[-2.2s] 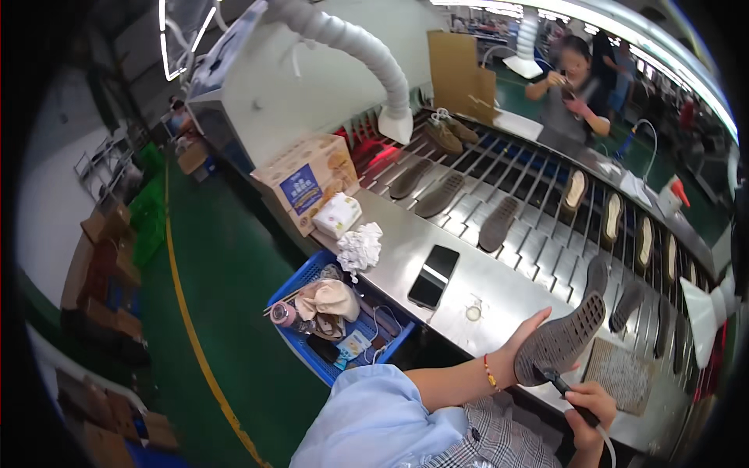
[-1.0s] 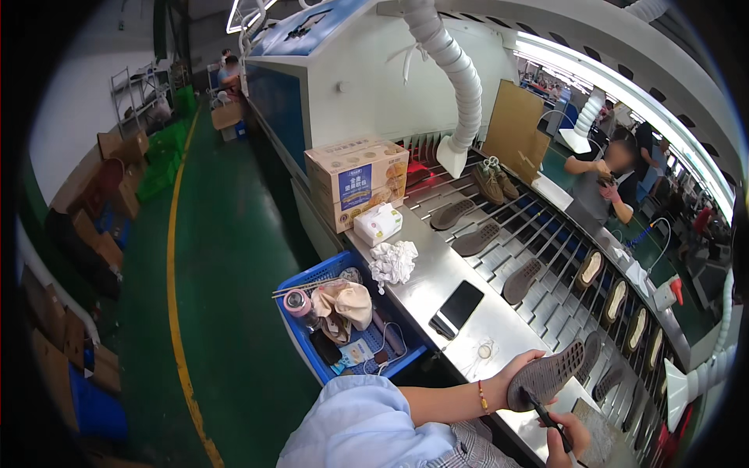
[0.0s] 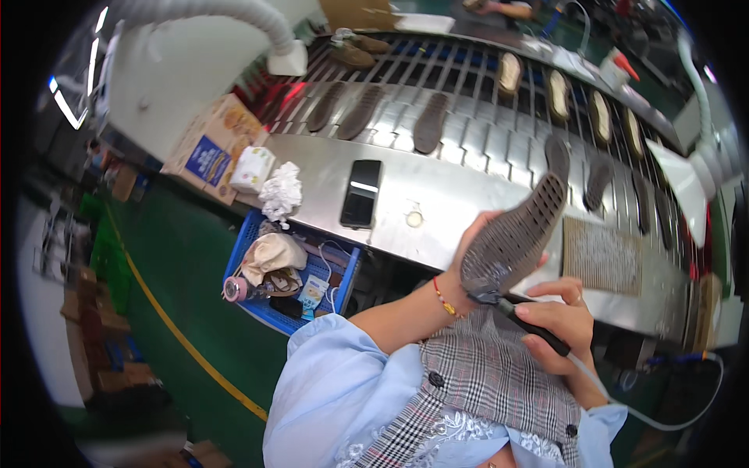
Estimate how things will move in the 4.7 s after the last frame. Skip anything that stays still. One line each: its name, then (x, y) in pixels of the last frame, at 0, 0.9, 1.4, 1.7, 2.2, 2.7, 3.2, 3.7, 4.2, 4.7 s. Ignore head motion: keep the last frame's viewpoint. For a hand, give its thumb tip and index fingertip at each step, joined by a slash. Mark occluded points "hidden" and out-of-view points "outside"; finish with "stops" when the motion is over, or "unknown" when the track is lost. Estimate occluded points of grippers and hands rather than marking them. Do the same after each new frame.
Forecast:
black glue brush with tube: (524, 319) (559, 306) (570, 322) (597, 303) (565, 270) (551, 285) (569, 291) (558, 287) (578, 289) (598, 366)
brown rubber shoe sole: (513, 240) (520, 241) (518, 251) (513, 254) (491, 243) (505, 251) (520, 254) (508, 222) (518, 212) (537, 300)
left hand: (497, 211)/(534, 217) (489, 206)/(534, 220) (482, 205)/(531, 224) (481, 230)/(507, 230) (478, 223)/(506, 217) (506, 241)/(528, 253) (522, 255)/(533, 249) (499, 222)/(527, 219) (501, 199)/(537, 197) (540, 269)/(576, 276)
right hand: (524, 340)/(525, 310) (559, 330)/(563, 308) (576, 342)/(577, 320) (603, 329)/(598, 307) (559, 293)/(560, 270) (542, 295)/(552, 275) (563, 304)/(570, 286) (554, 304)/(557, 285) (593, 307)/(584, 287) (621, 371)/(607, 354)

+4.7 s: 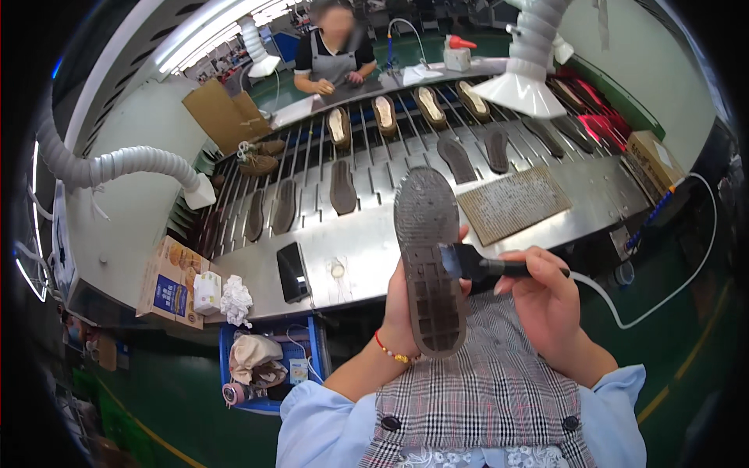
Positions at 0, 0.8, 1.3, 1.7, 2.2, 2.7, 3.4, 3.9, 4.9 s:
black glue brush with tube: (506, 268) (420, 283) (405, 273) (409, 272) (408, 273) (397, 261) (407, 318) (429, 323) (455, 261)
brown rubber shoe sole: (429, 262) (370, 226) (359, 208) (356, 201) (355, 208) (333, 230) (344, 242) (382, 262) (400, 281)
left hand: (411, 239)/(451, 224) (337, 237)/(359, 208) (317, 237)/(325, 211) (313, 230)/(317, 211) (313, 234)/(323, 212) (294, 237)/(314, 208) (306, 234)/(337, 205) (327, 234)/(388, 218) (325, 250)/(391, 247)
right hand: (535, 256)/(506, 253) (430, 289)/(416, 271) (419, 267)/(408, 260) (422, 264)/(412, 261) (422, 268)/(411, 265) (417, 254)/(405, 255) (429, 327)/(415, 318) (450, 321)/(444, 326) (479, 277)/(470, 277)

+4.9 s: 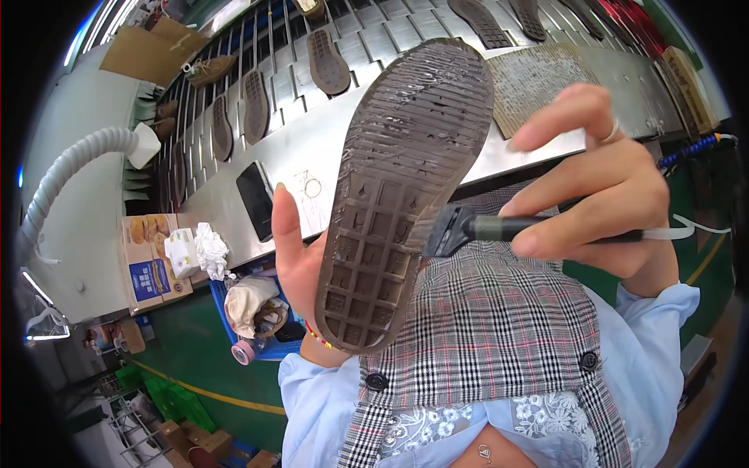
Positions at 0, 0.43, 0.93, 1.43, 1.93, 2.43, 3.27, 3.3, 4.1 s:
black glue brush with tube: (509, 228) (541, 192) (559, 136) (426, 310) (424, 267) (560, 97) (578, 78) (578, 78) (572, 87)
brown rubber shoe sole: (398, 193) (386, 191) (399, 183) (298, 148) (285, 154) (412, 32) stops
left hand: (278, 199)/(382, 170) (254, 219)/(365, 176) (271, 196)/(392, 159) (231, 205)/(268, 135) (230, 205)/(269, 134) (280, 45)/(301, 43) (415, 279)/(428, 259) (414, 279)/(427, 258) (468, 248)/(453, 217)
right hand: (552, 272)/(537, 265) (589, 252)/(571, 237) (616, 185)/(589, 151) (458, 324)/(438, 301) (456, 293)/(434, 271) (604, 115)/(579, 98) (604, 89)/(583, 77) (604, 89)/(583, 78) (511, 226)/(500, 226)

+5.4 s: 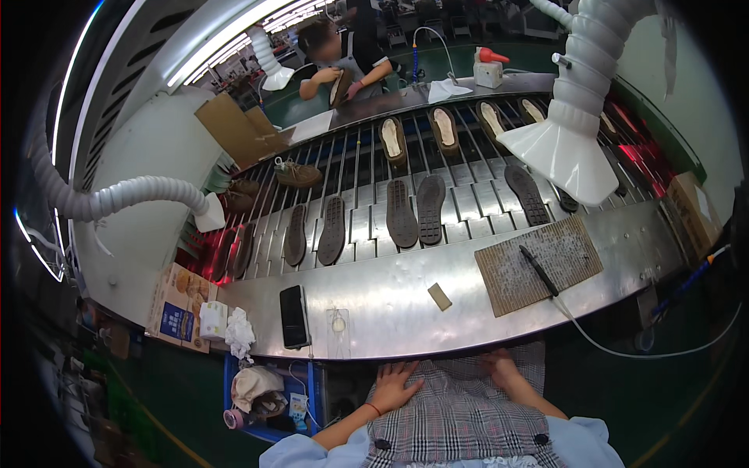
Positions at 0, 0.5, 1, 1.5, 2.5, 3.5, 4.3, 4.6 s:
black glue brush with tube: (540, 271) (540, 271) (540, 271) (540, 271) (540, 271) (527, 270) (413, 350) (366, 402)
brown rubber shoe sole: (401, 213) (401, 213) (401, 213) (401, 213) (401, 213) (393, 204) (363, 306) (331, 302)
left hand: (421, 384)/(414, 363) (421, 384)/(415, 361) (420, 384)/(416, 361) (419, 385)/(416, 361) (408, 383)/(408, 363) (388, 206)/(387, 208) (346, 320)/(374, 290) (323, 333)/(341, 294)
right hand: (483, 359)/(485, 351) (489, 354)/(492, 344) (489, 353)/(491, 349) (487, 359)/(487, 352) (560, 324)/(598, 311) (518, 298)/(528, 277) (432, 360)/(423, 344) (375, 416)/(369, 392)

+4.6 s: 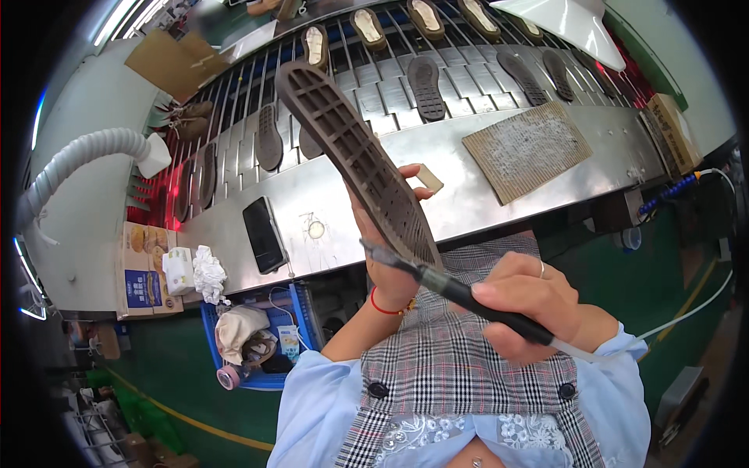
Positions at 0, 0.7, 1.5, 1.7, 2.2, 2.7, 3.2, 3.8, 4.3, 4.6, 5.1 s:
black glue brush with tube: (456, 292) (433, 322) (433, 303) (441, 284) (468, 312) (543, 217) (470, 202) (440, 296) (433, 291) (434, 319) (435, 309)
brown rubber shoe sole: (360, 166) (278, 189) (343, 192) (358, 196) (376, 213) (393, 220) (391, 203) (363, 210) (320, 202) (298, 199) (293, 199)
left hand: (355, 213)/(364, 160) (271, 226)/(281, 152) (295, 182)/(332, 137) (311, 176)/(362, 135) (318, 184)/(380, 167) (326, 220)/(361, 206) (381, 207)/(426, 184) (357, 228)/(387, 196) (316, 231)/(338, 177) (291, 227)/(322, 171) (261, 214)/(287, 172)
right hand: (475, 310)/(476, 271) (462, 347)/(451, 310) (461, 323)/(444, 295) (471, 311)/(451, 290) (514, 321)/(489, 298) (601, 252)/(570, 208) (503, 201)/(482, 191) (450, 312)/(449, 284) (446, 317)/(439, 287) (450, 333)/(442, 302) (446, 323)/(437, 291)

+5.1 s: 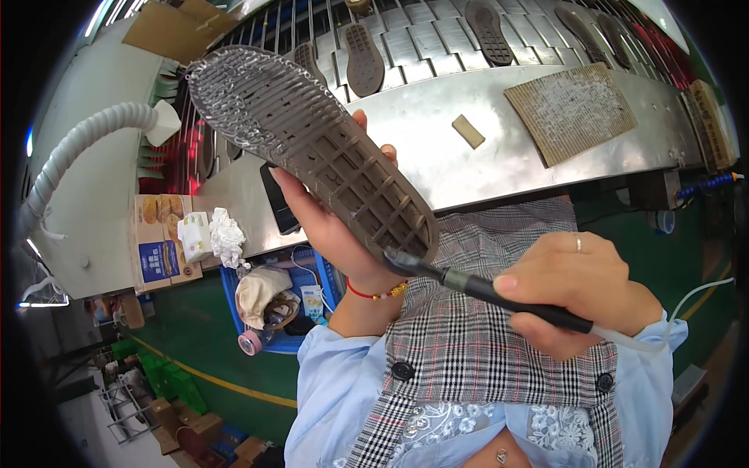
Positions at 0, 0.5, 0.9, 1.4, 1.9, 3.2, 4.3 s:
black glue brush with tube: (486, 290) (485, 312) (501, 298) (541, 286) (577, 205) (605, 113) (600, 117)
brown rubber shoe sole: (318, 158) (357, 161) (395, 166) (431, 182) (432, 183) (418, 184) (445, 44)
brown rubber shoe sole: (364, 60) (364, 60) (364, 60) (364, 60) (364, 60) (364, 60) (397, 57)
left hand: (277, 177)/(308, 123) (297, 156)/(362, 111) (328, 146)/(418, 117) (353, 153)/(450, 140) (334, 165)/(443, 149) (407, 208)/(464, 152) (388, 65)/(368, 61)
right hand: (504, 314)/(502, 281) (520, 331)/(508, 311) (550, 322)/(539, 311) (584, 308)/(576, 286) (620, 258)/(607, 237) (591, 124)/(596, 110) (583, 140)/(590, 118)

